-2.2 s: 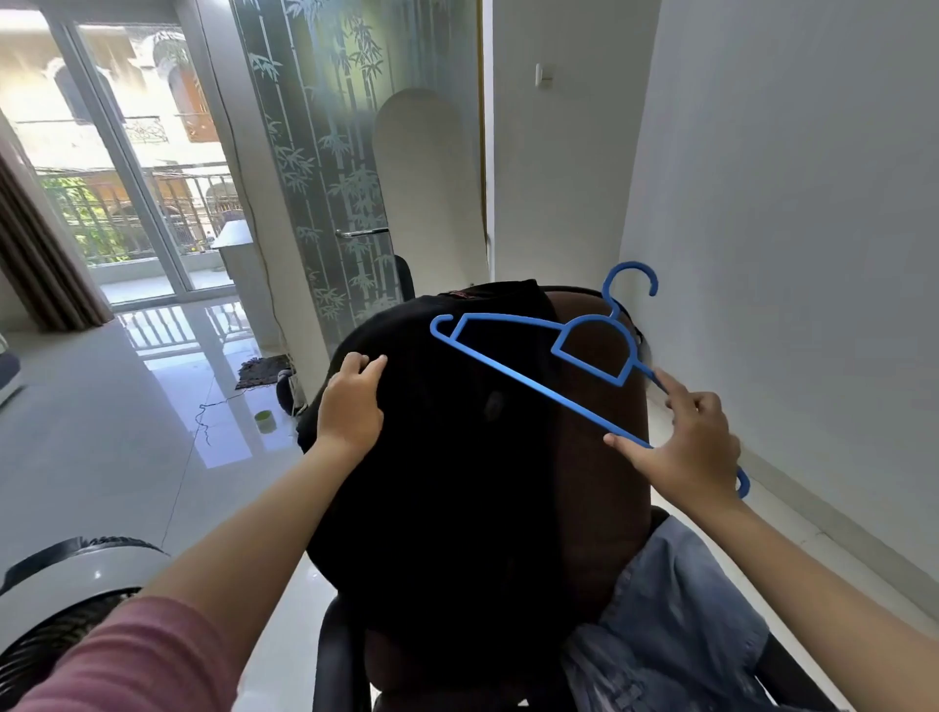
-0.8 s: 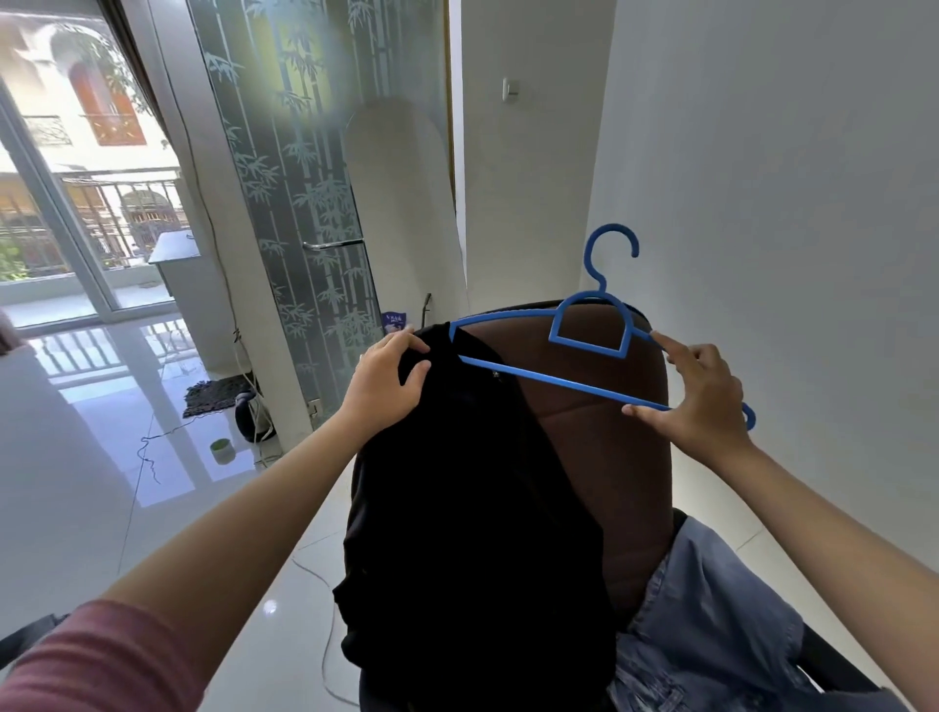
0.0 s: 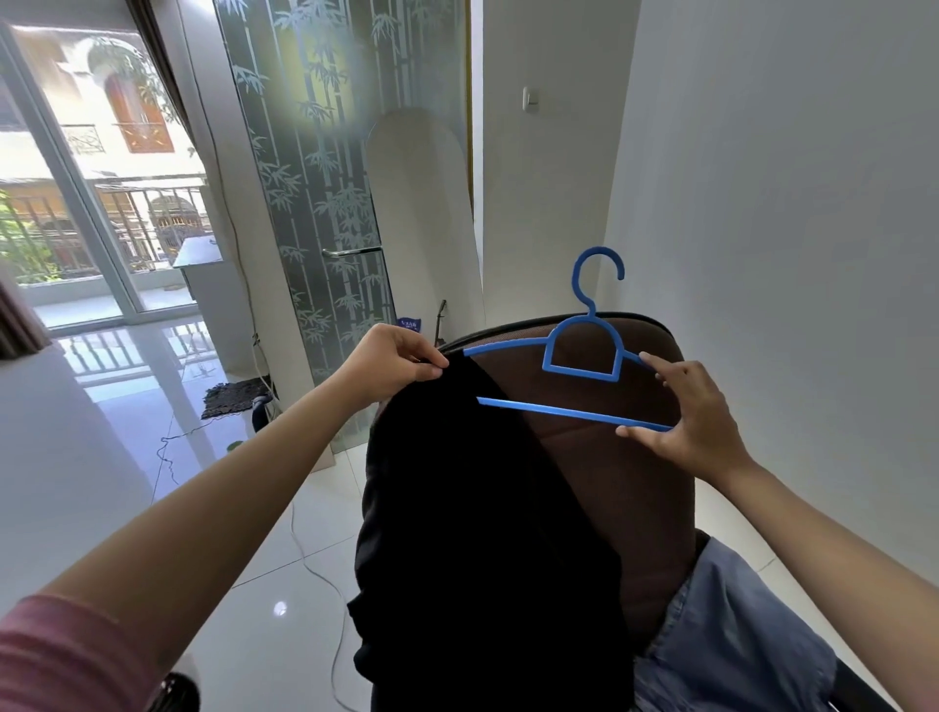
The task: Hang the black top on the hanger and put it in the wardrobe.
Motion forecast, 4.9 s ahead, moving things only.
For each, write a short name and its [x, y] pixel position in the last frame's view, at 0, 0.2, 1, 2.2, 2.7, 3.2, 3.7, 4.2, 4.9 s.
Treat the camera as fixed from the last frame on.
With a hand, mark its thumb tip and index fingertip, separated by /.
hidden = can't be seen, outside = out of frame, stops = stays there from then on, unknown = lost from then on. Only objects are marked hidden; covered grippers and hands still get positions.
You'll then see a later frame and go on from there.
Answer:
blue plastic hanger: [581, 373] [578, 372] [627, 377] [691, 193] [622, 189] [573, 290] [704, 334] [825, 316] [921, 299]
black long-sleeved top: [484, 551] [483, 558] [520, 623] [609, 597] [576, 626] [614, 669] [701, 682] [760, 679] [882, 696]
left hand: [437, 374]/[445, 365] [441, 377]/[450, 369] [566, 363]/[584, 354] [576, 180]/[604, 154] [504, 178]/[514, 150] [413, 289]/[476, 289] [559, 302]/[625, 309] [559, 308]/[607, 299] [627, 321]/[715, 310]
right hand: [618, 433]/[641, 354] [617, 431]/[642, 351] [678, 448]/[727, 344] [731, 464]/[733, 432] [747, 529]/[728, 486] [876, 367]/[908, 342] [904, 303]/[932, 282] outside outside

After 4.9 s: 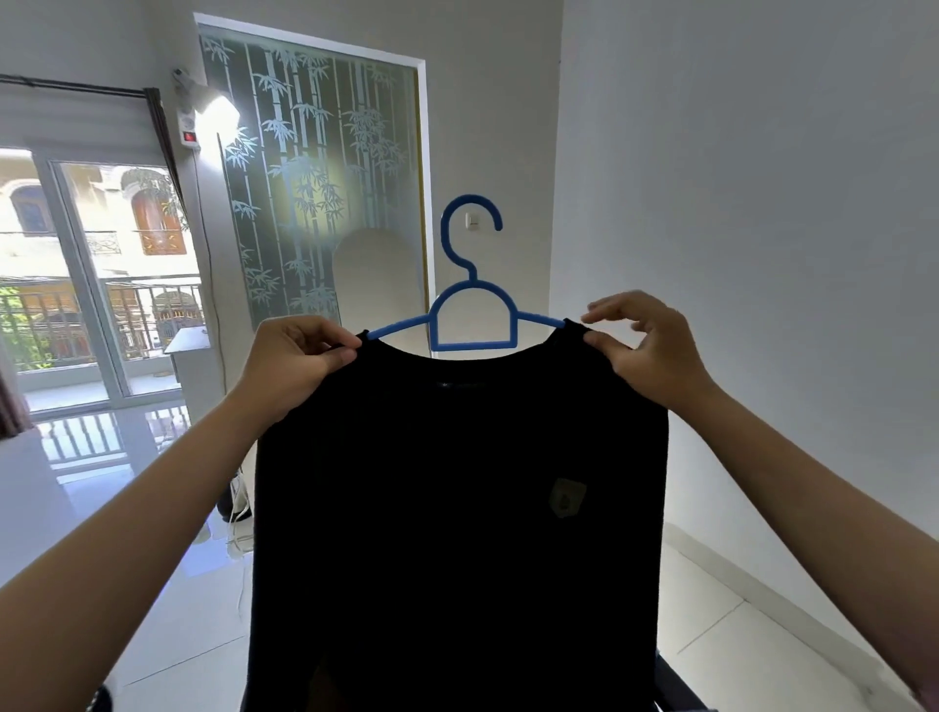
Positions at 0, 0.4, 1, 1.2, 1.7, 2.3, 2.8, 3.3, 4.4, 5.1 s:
blue plastic hanger: [474, 344] [513, 354] [503, 378] [488, 395] [796, 602] hidden hidden hidden hidden hidden
black long-sleeved top: [462, 536] [491, 550] [449, 612] [405, 686] outside hidden hidden hidden hidden hidden
left hand: [353, 356]/[365, 346] [395, 381]/[405, 368] [353, 410]/[357, 395] [318, 417]/[318, 406] [456, 510]/[481, 510] unknown
right hand: [585, 333]/[584, 319] [502, 384]/[498, 355] [485, 405]/[481, 392] [456, 418]/[463, 404] [747, 596]/[709, 556] unknown

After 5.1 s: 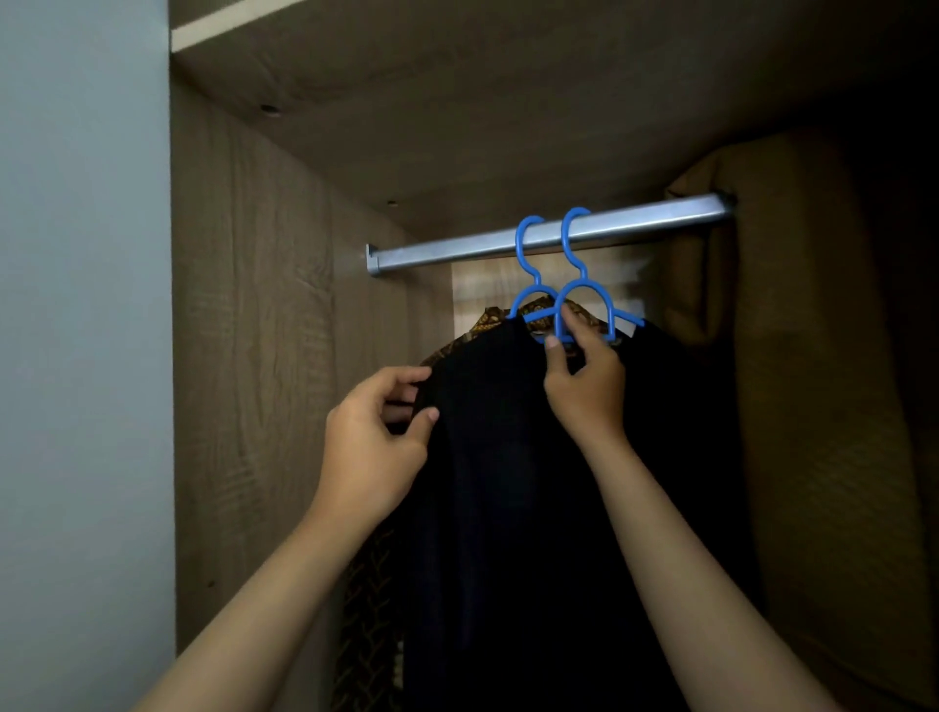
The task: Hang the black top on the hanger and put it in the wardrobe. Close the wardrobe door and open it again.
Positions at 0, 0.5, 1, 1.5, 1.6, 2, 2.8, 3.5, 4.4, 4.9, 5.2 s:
black long-sleeved top: [550, 536] outside outside outside outside outside hidden hidden hidden hidden hidden
white wardrobe door with metal handle: [85, 367] [85, 367] [85, 367] outside outside outside [463, 628] [477, 628] outside outside outside
left hand: [435, 408]/[434, 373] [145, 661]/[119, 598] unknown
right hand: [548, 341]/[560, 308] [308, 562]/[313, 476] unknown

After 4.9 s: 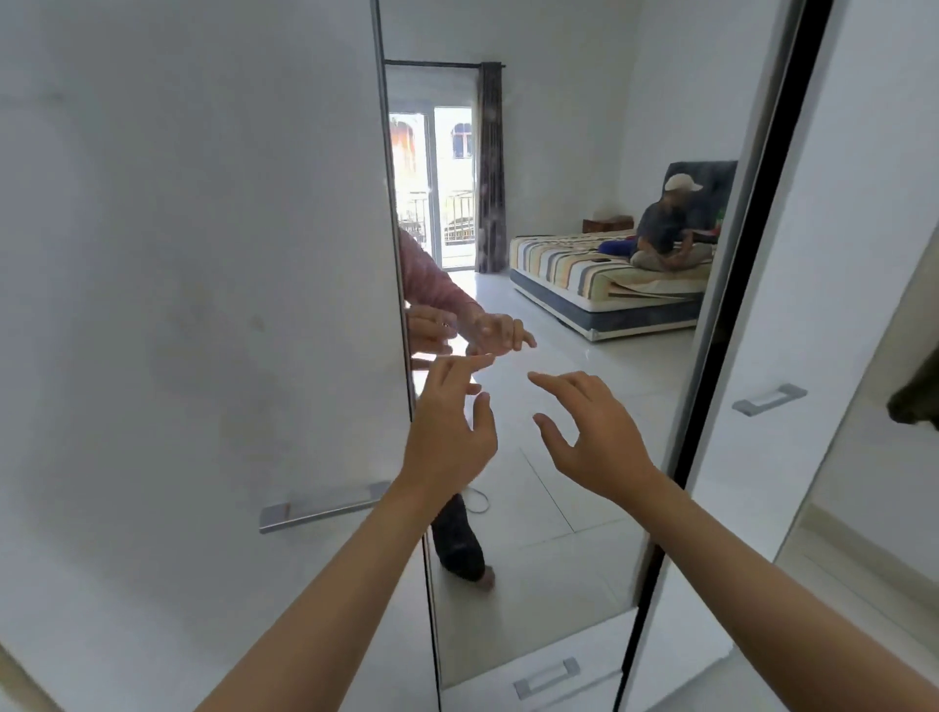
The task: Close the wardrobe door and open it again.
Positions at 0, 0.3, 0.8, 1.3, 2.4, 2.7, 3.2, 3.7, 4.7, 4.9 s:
white wardrobe door with metal handle: [807, 323] [807, 323] [807, 323] outside outside outside outside outside hidden hidden
left hand: [491, 392]/[492, 356] [656, 408]/[659, 379] [737, 388]/[738, 361] [758, 396]/[766, 373] outside outside outside outside unknown
right hand: [533, 417]/[530, 375] [707, 423]/[705, 389] [755, 424]/[746, 404] [776, 433]/[768, 421] outside outside outside outside unknown

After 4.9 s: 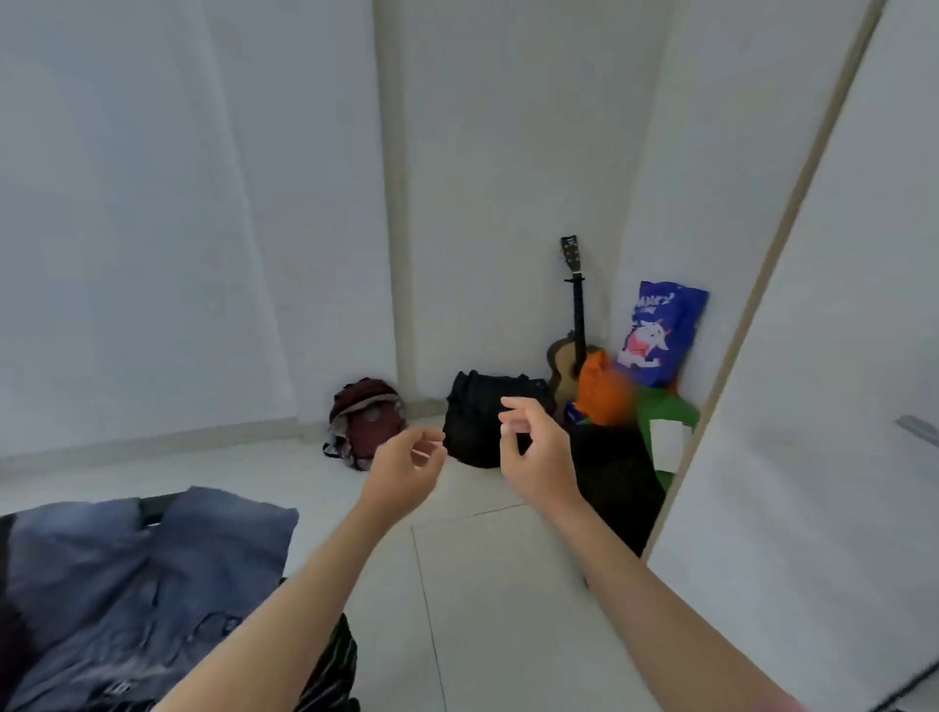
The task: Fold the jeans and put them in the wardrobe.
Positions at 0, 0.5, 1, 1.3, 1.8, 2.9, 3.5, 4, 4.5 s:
blue jeans: [139, 595] [139, 595] [139, 595] [139, 595] [151, 568] [153, 556] [148, 457] [230, 329] [288, 276]
left hand: [443, 450]/[445, 444] [264, 518]/[261, 512] [139, 665]/[139, 668] [162, 684]/[164, 688] [209, 652]/[213, 652] [194, 642]/[174, 652] [108, 501]/[85, 499] [177, 272]/[158, 252] [248, 221]/[245, 205]
right hand: [506, 426]/[501, 403] [308, 458]/[292, 453] [145, 579]/[128, 588] [134, 617]/[112, 629] [45, 646]/[41, 658] [15, 611]/[28, 618] [34, 406]/[23, 422] [173, 260]/[167, 252] [255, 221]/[247, 207]

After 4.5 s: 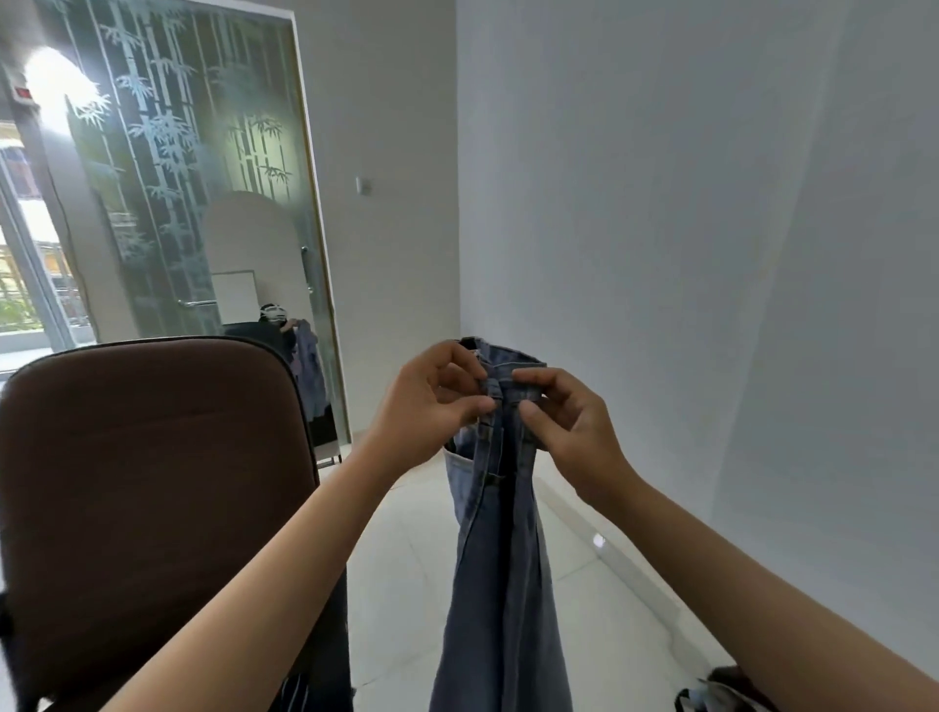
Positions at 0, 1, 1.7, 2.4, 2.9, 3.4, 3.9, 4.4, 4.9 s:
blue jeans: [499, 536] [498, 481] [493, 433] [461, 386] [497, 455] [515, 509] [470, 532] [495, 513] [513, 513]
left hand: [489, 407]/[482, 382] [415, 386]/[409, 368] [450, 323]/[445, 280] [447, 242]/[447, 194] [454, 288]/[468, 264] [423, 385]/[453, 401] [395, 401]/[398, 379] [401, 370]/[400, 331] [406, 374]/[395, 324]
right hand: [519, 407]/[513, 381] [551, 326]/[526, 308] [594, 287]/[591, 264] [504, 423]/[507, 376] [547, 351]/[531, 339] [592, 354]/[576, 346] [534, 418]/[537, 421] [542, 426]/[550, 374] [586, 383]/[580, 381]

